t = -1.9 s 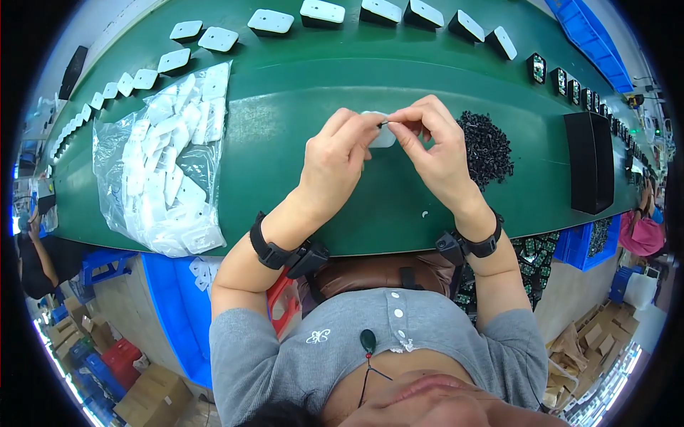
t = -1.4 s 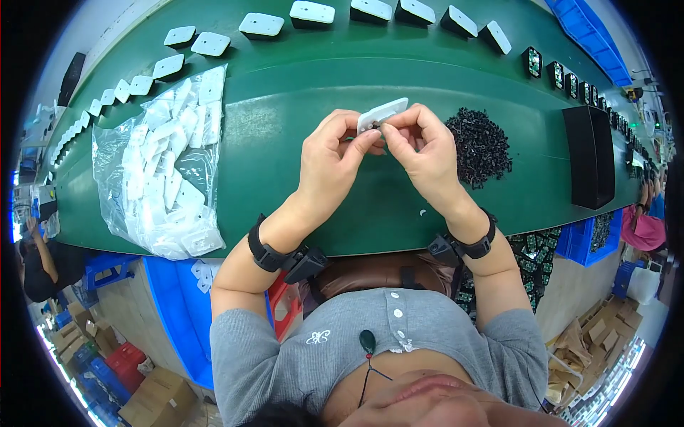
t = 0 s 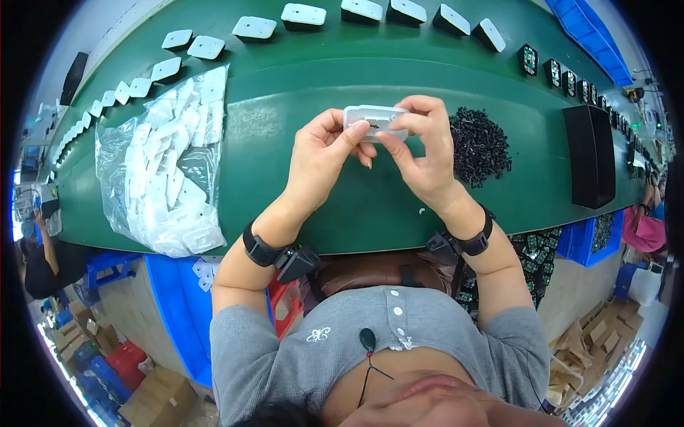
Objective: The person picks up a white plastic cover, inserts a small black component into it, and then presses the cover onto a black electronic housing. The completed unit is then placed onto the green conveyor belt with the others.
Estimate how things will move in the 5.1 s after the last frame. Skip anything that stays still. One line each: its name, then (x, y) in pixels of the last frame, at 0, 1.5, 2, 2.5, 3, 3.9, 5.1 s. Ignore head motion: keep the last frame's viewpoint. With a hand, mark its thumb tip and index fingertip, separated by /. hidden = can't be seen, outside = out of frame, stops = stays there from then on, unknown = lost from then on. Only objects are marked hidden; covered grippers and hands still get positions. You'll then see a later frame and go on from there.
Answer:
white plastic cover: (375, 122) (334, 140) (339, 134) (348, 154) (430, 117) (542, 77) (493, 36)
black electronic housing: (528, 60) (522, 57) (532, 161) (375, 150) (359, 151) (534, 66) (487, 42)
small black component: (374, 125) (332, 136) (338, 131) hidden hidden hidden hidden
left hand: (362, 122)/(365, 125) (335, 122)/(327, 115) (330, 159)/(334, 119) (320, 162)/(341, 128) (329, 171)/(340, 138) (196, 176)/(173, 178) (169, 158)/(172, 142)
right hand: (381, 135)/(394, 119) (511, 50)/(525, 46) (536, 169)/(548, 156) (396, 167)/(387, 139) (375, 163)/(358, 143) (543, 79)/(544, 64) (517, 141)/(519, 132)

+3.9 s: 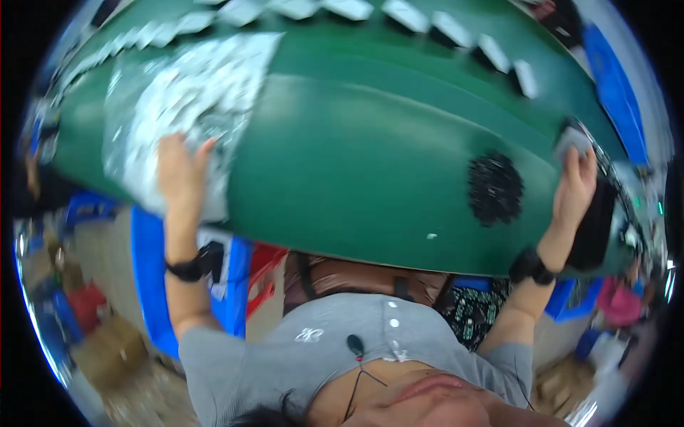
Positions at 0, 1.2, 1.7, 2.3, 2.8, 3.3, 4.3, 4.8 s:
white plastic cover: (573, 144) (534, 86) stops
white plastic cover: hidden (216, 114) (422, 157) (419, 143) (426, 135) (422, 141) (381, 142) (384, 137)
black electronic housing: (569, 131) (526, 89) stops
black electronic housing: (574, 133) (574, 133) (574, 133) (574, 133) (574, 133) (574, 133) (559, 175) (549, 197)
small black component: hidden hidden hidden (422, 147) (420, 141) (422, 144) (380, 135) (387, 134)
left hand: (212, 138)/(187, 134) (192, 112)/(199, 96) (403, 142)/(416, 134) (408, 144)/(419, 135) (411, 146)/(413, 137) (409, 142)/(407, 146) (373, 116)/(370, 114) (379, 153)/(383, 114)
right hand: (573, 146)/(578, 132) (531, 193)/(535, 185) (516, 186)/(518, 188) (425, 148)/(426, 149) (429, 151)/(433, 149) (434, 147)/(454, 137) (559, 100)/(579, 101) (544, 197)/(557, 188)

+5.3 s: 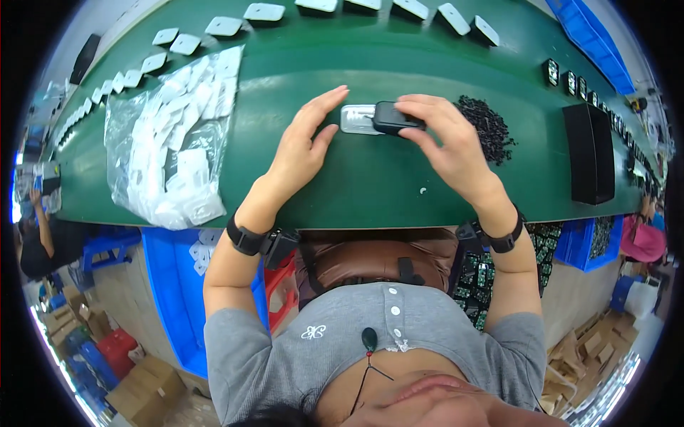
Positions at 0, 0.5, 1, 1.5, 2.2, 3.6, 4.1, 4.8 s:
white plastic cover: (363, 118) (381, 113) (401, 108) (426, 102) (505, 40) (494, 31) stops
white plastic cover: (192, 165) (192, 165) (192, 165) (192, 165) (188, 177) (384, 114) (378, 84) (380, 102)
black electronic housing: (398, 117) (357, 119) (367, 111) (410, 91) (499, 45) (487, 36) stops
small black component: hidden hidden hidden hidden hidden hidden (393, 89) (383, 104)
left hand: (335, 129)/(348, 94) (322, 137)/(351, 107) (360, 129)/(355, 99) (290, 131)/(278, 114) (185, 170)/(179, 158) (372, 113)/(378, 109) (375, 108)/(386, 89) (376, 109)/(380, 100)
right hand: (412, 128)/(409, 104) (375, 130)/(363, 113) (381, 107)/(376, 88) (434, 100)/(434, 62) (502, 37)/(501, 34) (477, 106)/(484, 107) (399, 92)/(396, 94) (392, 104)/(396, 104)

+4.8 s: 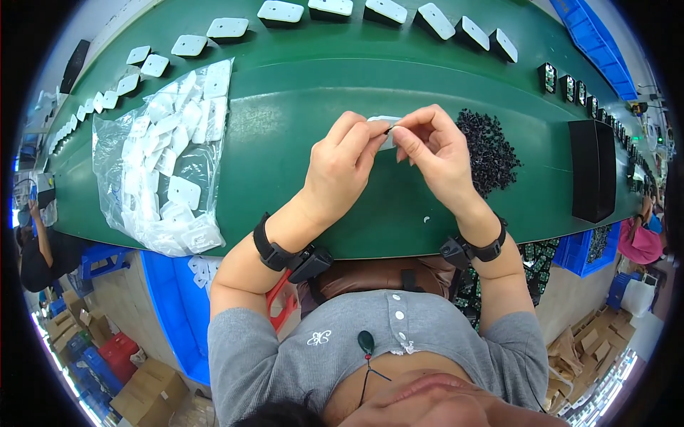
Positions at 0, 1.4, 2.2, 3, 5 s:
white plastic cover: (385, 131) (389, 120) (402, 131) (354, 145) hidden
black electronic housing: (547, 78) (547, 78) (547, 78) (549, 76) (368, 148)
small black component: (388, 130) (384, 127) (389, 129) (347, 140) hidden
left hand: (379, 135)/(385, 126) (377, 131)/(374, 130) (369, 119)/(386, 117) (355, 128)/(340, 112) (346, 163)/(350, 131)
right hand: (398, 132)/(401, 130) (395, 130)/(408, 129) (402, 131)/(409, 124) (535, 74)/(550, 69) (376, 150)/(373, 126)

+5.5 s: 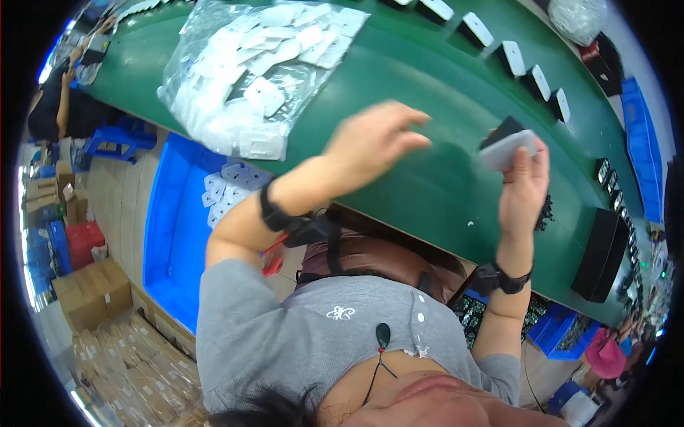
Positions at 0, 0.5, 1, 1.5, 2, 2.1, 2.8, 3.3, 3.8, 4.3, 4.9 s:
white plastic cover: (508, 151) (587, 140) (572, 119) stops
white plastic cover: (264, 96) (264, 96) (266, 89) (413, 92) (481, 138) (483, 142) (475, 140) (476, 125) (478, 123) (478, 132) (479, 131)
black electronic housing: (502, 135) (580, 139) (564, 120) stops
small black component: hidden hidden hidden hidden (521, 152) (507, 139) (476, 129) (470, 127) (474, 130) (475, 134) (473, 123)
left hand: (411, 132)/(413, 113) (220, 109)/(248, 84) (236, 102)/(249, 85) (380, 79)/(390, 70) (468, 129)/(476, 123) (474, 133)/(480, 126) (467, 132)/(472, 124) (462, 129)/(464, 124) (468, 124)/(464, 122) (471, 129)/(464, 127) (461, 105)/(462, 105)
right hand: (524, 146)/(518, 126) (585, 129)/(582, 128) (582, 123)/(580, 123) (520, 200)/(528, 199) (530, 150)/(528, 157) (517, 136)/(515, 143) (483, 140)/(488, 135) (480, 137)/(485, 139) (478, 137)/(489, 136) (475, 141)/(492, 129) (481, 137)/(489, 131)

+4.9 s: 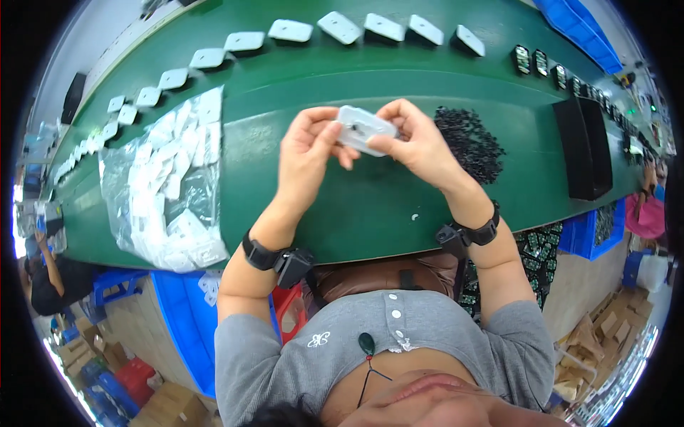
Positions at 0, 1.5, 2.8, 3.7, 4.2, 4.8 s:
white plastic cover: (367, 130) (332, 165) (324, 140) (479, 44) (484, 36) (484, 36)
white plastic cover: hidden hidden hidden (199, 205) (196, 204) (392, 133)
black electronic housing: (522, 60) (355, 162) (304, 138) (472, 50) (478, 43) (478, 43)
left hand: (333, 120)/(339, 116) (310, 177)/(326, 145) (315, 158)/(316, 152) (193, 193)/(185, 190) (193, 193)/(175, 197) (378, 135)/(388, 126)
right hand: (369, 137)/(379, 121) (379, 168)/(363, 146) (333, 137)/(334, 106) (479, 40)/(475, 36) (498, 81)/(499, 72) (482, 140)/(487, 139)

